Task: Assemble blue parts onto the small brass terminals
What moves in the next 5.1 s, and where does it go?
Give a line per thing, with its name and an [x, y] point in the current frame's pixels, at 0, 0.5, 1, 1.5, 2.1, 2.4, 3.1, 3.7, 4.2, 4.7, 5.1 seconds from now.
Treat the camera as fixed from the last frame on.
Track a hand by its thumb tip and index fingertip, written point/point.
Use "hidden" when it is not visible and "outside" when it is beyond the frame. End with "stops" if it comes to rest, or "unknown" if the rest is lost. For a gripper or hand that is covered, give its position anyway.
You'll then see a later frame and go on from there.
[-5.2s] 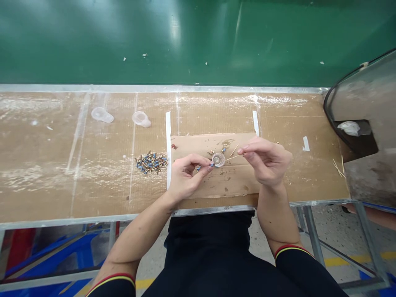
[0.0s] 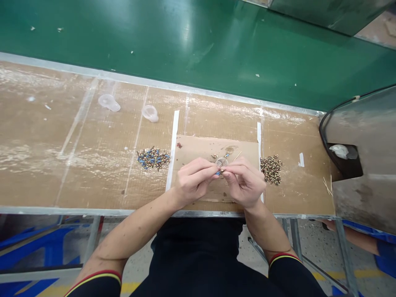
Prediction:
small blue part: [219, 172] [218, 175] [220, 172] [218, 173] [155, 165] hidden hidden hidden hidden hidden hidden
small brass terminal: [222, 172] [220, 174] [223, 172] [221, 173] [157, 165] hidden hidden hidden hidden hidden hidden
small blue part: hidden hidden hidden hidden hidden hidden [188, 169] [194, 163] [205, 160] stops
left hand: [218, 175]/[221, 173] [218, 176]/[222, 176] [219, 176]/[222, 174] [219, 175]/[222, 174] [156, 166]/[154, 172] [142, 158]/[132, 175] [178, 166]/[189, 168] [191, 162]/[194, 165] [209, 163]/[199, 160] [205, 158]/[198, 157] [210, 162]/[199, 161]
right hand: [223, 170]/[219, 171] [221, 172]/[218, 174] [227, 173]/[219, 169] [223, 171]/[217, 174] [257, 157]/[242, 154] [254, 150]/[245, 155] [228, 157]/[223, 157] [225, 156]/[221, 152] [224, 157]/[222, 151] [221, 164]/[221, 167] [223, 162]/[222, 167]

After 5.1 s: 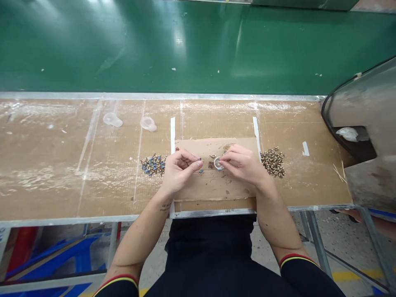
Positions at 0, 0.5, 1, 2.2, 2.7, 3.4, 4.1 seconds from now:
wooden toothpick: [220, 161] [229, 155] [226, 167] [234, 161] [224, 156] stops
small blue part: [200, 159] [208, 164] [212, 167] [210, 168] [203, 172] [200, 167] [203, 166]
left hand: [205, 162]/[196, 162] [210, 165]/[206, 164] [212, 170]/[211, 167] [212, 169]/[210, 168] [204, 175]/[200, 171] [202, 168]/[196, 167] [204, 168]/[199, 166]
right hand: [220, 160]/[221, 165] [231, 153]/[230, 159] [234, 165]/[233, 167] [246, 157]/[244, 162] [229, 155]/[226, 155] [268, 149]/[264, 148] [265, 150]/[259, 150]

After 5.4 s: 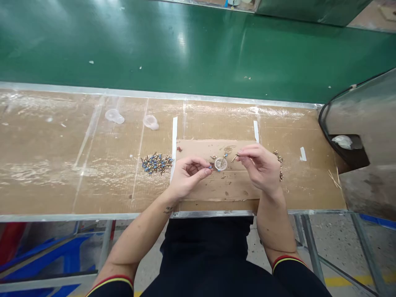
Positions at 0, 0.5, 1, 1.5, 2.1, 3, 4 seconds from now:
small blue part: [211, 167] [216, 170] [216, 171] [217, 173] [218, 178] stops
small brass terminal: [238, 157] [223, 171] [220, 172] [219, 173] stops
left hand: [214, 170]/[209, 168] [218, 172]/[215, 172] [219, 173]/[216, 173] [217, 175]/[217, 177] [216, 178]/[217, 184] [221, 183]/[223, 173] [220, 181]/[223, 179]
right hand: [241, 157]/[237, 156] [226, 172]/[225, 173] [223, 173]/[222, 179] [224, 177]/[219, 183] [224, 178]/[220, 186] [225, 176]/[220, 177] [222, 178]/[217, 179]

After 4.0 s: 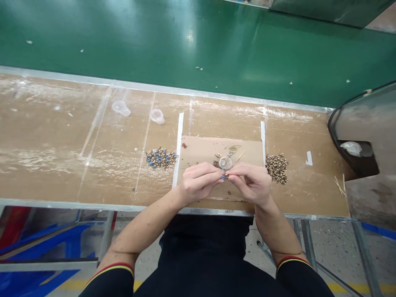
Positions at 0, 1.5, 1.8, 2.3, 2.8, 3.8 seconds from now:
wooden toothpick: [228, 158] [228, 158] [228, 160] [225, 161] [225, 160] [230, 168]
small blue part: hidden [192, 168] [209, 161] [209, 163] [207, 159] [219, 168]
left hand: [225, 180]/[228, 178] [188, 168]/[190, 172] [206, 163]/[209, 166] [209, 160]/[208, 162] [210, 160]/[213, 153] [220, 171]/[219, 165]
right hand: [227, 177]/[223, 178] [229, 155]/[224, 155] [227, 160]/[226, 163] [224, 161]/[226, 166] [224, 159]/[225, 164] [236, 165]/[237, 169]

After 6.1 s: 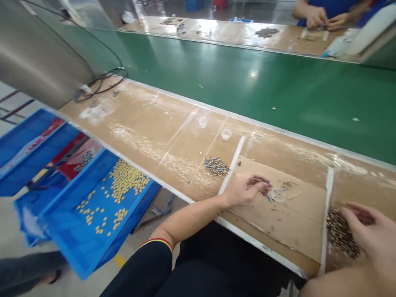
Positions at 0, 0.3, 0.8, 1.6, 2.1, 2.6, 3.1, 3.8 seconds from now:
small blue part: [269, 185] [267, 186] [272, 192] [276, 197] stops
small brass terminal: hidden [329, 207] [312, 205] [292, 201] [295, 201] [295, 202] [286, 199] [284, 199]
left hand: [269, 184]/[267, 181] [271, 185]/[266, 183] [272, 192]/[271, 192] [273, 197]/[275, 197] [275, 201]/[278, 202] [274, 201]/[277, 201] [276, 201]/[279, 202] [279, 202]/[278, 203]
right hand: [337, 204]/[344, 207] [334, 207]/[328, 198] [312, 208]/[320, 200] [293, 204]/[296, 199] [292, 204]/[294, 198] [300, 203]/[299, 196] [285, 203]/[291, 199] [282, 202]/[285, 202]

